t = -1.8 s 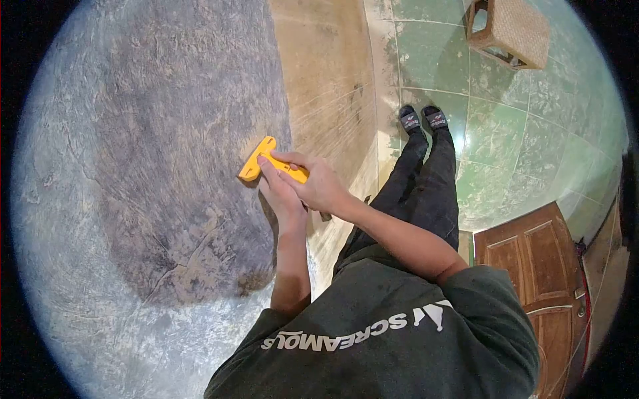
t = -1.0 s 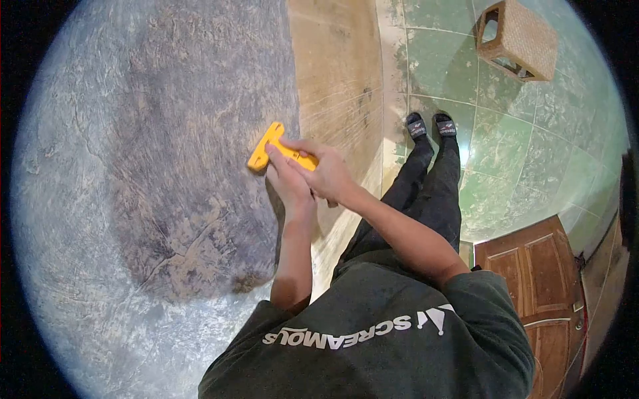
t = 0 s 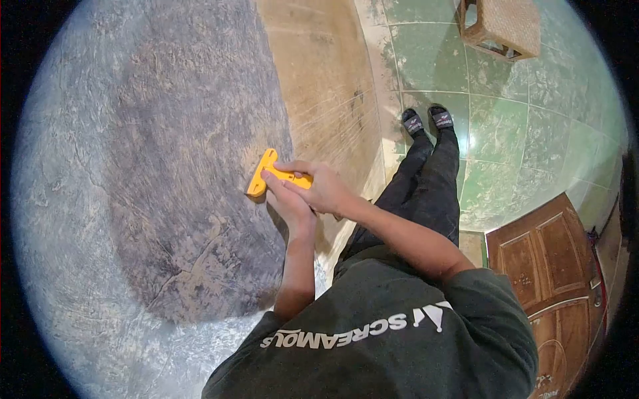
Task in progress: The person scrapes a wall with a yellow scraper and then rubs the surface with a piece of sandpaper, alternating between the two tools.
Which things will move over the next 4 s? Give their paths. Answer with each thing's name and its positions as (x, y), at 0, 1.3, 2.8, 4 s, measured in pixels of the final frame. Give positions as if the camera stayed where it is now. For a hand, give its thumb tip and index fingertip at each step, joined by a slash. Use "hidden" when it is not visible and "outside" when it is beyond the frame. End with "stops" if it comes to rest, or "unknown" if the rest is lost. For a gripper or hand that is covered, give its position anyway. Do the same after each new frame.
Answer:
yellow scraper: (273, 175) (400, 182) outside (311, 17)
piece of sandpaper: hidden (443, 220) (273, 14) (273, 134)
left hand: (262, 170)/(285, 163) (409, 208)/(415, 193) (257, 34)/(263, 36) (255, 131)/(276, 154)
right hand: (285, 184)/(281, 166) (427, 218)/(422, 187) outside outside

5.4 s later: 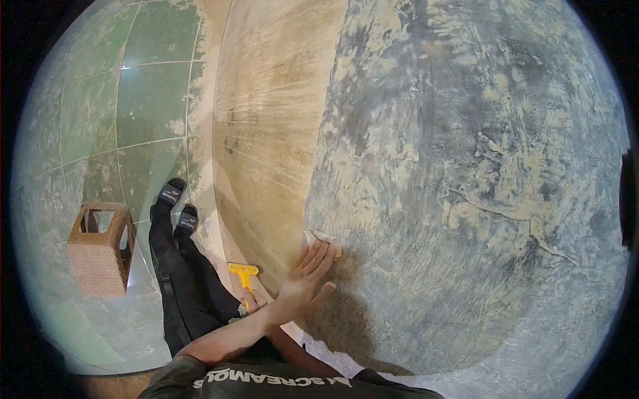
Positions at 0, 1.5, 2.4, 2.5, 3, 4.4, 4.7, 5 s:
yellow scraper: (245, 275) hidden (254, 296) (247, 271) (255, 279) (267, 279) (264, 265) (268, 267)
piece of sandpaper: (323, 243) (346, 159) (344, 140) (358, 193) (353, 252) (393, 133) (439, 263) (518, 245)
left hand: (332, 269)/(333, 234) (370, 215)/(361, 162) (362, 212)/(355, 165) (364, 250)/(370, 208) (357, 268)/(365, 233) (407, 201)/(418, 161) (434, 284)/(456, 251) (493, 279)/(528, 226)
right hand: (242, 291)/(240, 294) (255, 297)/(247, 296) (250, 294)/(246, 295) (250, 295)/(246, 297) (264, 290)/(253, 290) (258, 285)/(252, 285) (259, 289)/(257, 282) (265, 284)/(262, 278)

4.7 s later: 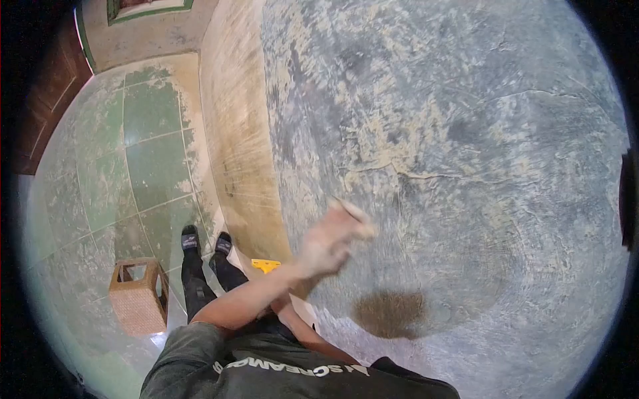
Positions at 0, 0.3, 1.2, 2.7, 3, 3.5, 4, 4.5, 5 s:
yellow scraper: (266, 266) (269, 267) (257, 266) (269, 274) (267, 264) (261, 271) (260, 273) (253, 272) (254, 271)
piece of sandpaper: (352, 218) (397, 184) (304, 204) (324, 234) (301, 171) (300, 204) (298, 192) (300, 199) (290, 181)
left hand: (355, 234)/(364, 207) (391, 217)/(394, 168) (314, 229)/(318, 200) (319, 244)/(320, 220) (307, 204)/(296, 177) (313, 223)/(305, 192) (319, 221)/(305, 190) (320, 224)/(306, 192) (316, 217)/(301, 181)

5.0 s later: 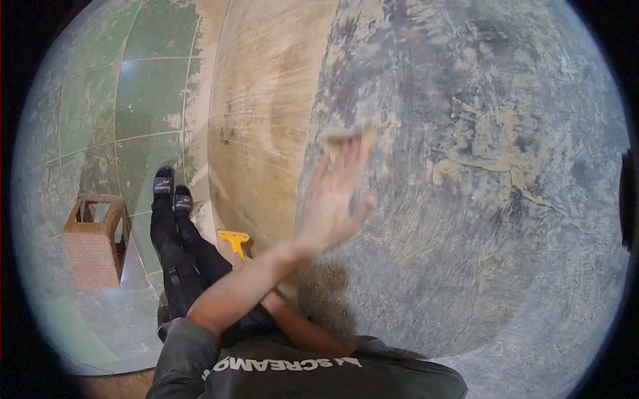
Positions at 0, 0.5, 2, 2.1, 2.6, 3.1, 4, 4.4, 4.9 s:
yellow scraper: (235, 241) (239, 241) (242, 242) (248, 237) (235, 236) (235, 232) (234, 239) (228, 232) (228, 232)
piece of sandpaper: (349, 142) (350, 159) (343, 151) (341, 147) (341, 133) (342, 149) (326, 204) (324, 193) (325, 185)
left hand: (377, 204)/(361, 147) (367, 206)/(361, 162) (363, 201)/(351, 156) (364, 195)/(349, 149) (362, 186)/(346, 140) (359, 196)/(348, 152) (338, 239)/(338, 202) (339, 226)/(332, 185) (345, 230)/(335, 188)
right hand: (238, 261)/(237, 258) (238, 260)/(238, 255) (244, 259)/(242, 252) (244, 259)/(242, 252) (239, 257)/(238, 250) (236, 252)/(236, 245) (235, 253)/(235, 247) (228, 248)/(227, 246) (223, 250)/(226, 241)

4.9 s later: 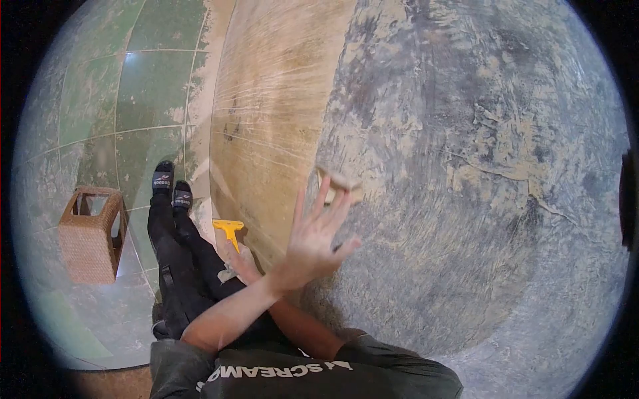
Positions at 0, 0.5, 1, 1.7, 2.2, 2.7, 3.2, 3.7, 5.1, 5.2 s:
yellow scraper: (230, 230) (219, 235) (218, 234) (231, 235) (227, 234) (268, 233) (315, 224) (326, 212) (336, 213) (341, 204)
piece of sandpaper: (338, 187) (342, 161) (341, 191) (338, 184) (345, 177) (337, 131) (278, 226) hidden (290, 292) (298, 292)
left hand: (358, 234)/(348, 190) (363, 221)/(355, 177) (357, 234)/(350, 195) (358, 228)/(348, 190) (358, 223)/(355, 187) (324, 143)/(327, 136) (281, 207)/(291, 198) (323, 245)/(329, 216) (333, 233)/(335, 217) (338, 233)/(336, 221)
right hand: (224, 249)/(227, 240) (220, 250)/(222, 245) (220, 246)/(221, 247) (225, 248)/(226, 257) (228, 246)/(229, 253) (265, 246)/(262, 238) (319, 246)/(297, 238) (324, 239)/(307, 226) (329, 227)/(302, 216) (335, 227)/(307, 220)

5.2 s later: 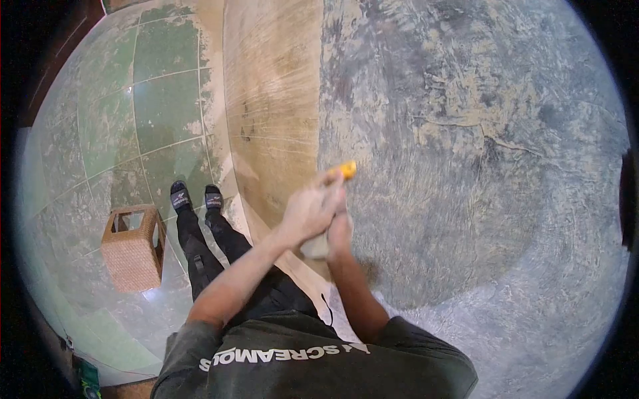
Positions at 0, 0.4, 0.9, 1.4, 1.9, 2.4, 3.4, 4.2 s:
yellow scraper: (341, 174) (337, 155) (348, 182) (346, 148) (345, 164) (329, 123) (366, 135) (357, 72)
piece of sandpaper: (316, 245) (313, 222) (315, 253) (309, 218) (312, 234) (304, 188) (329, 208) (327, 134)
left hand: (339, 193)/(339, 186) (339, 182)/(338, 168) (345, 197)/(348, 186) (340, 170)/(344, 164) (337, 168)/(339, 167) (321, 136)/(326, 137) (357, 154)/(365, 132) (350, 96)/(352, 78)
right hand: (341, 193)/(319, 191) (336, 185)/(317, 183) (344, 197)/(332, 187) (331, 182)/(322, 177) (344, 177)/(324, 168) (330, 147)/(312, 147) (368, 158)/(344, 152) (363, 91)/(341, 87)

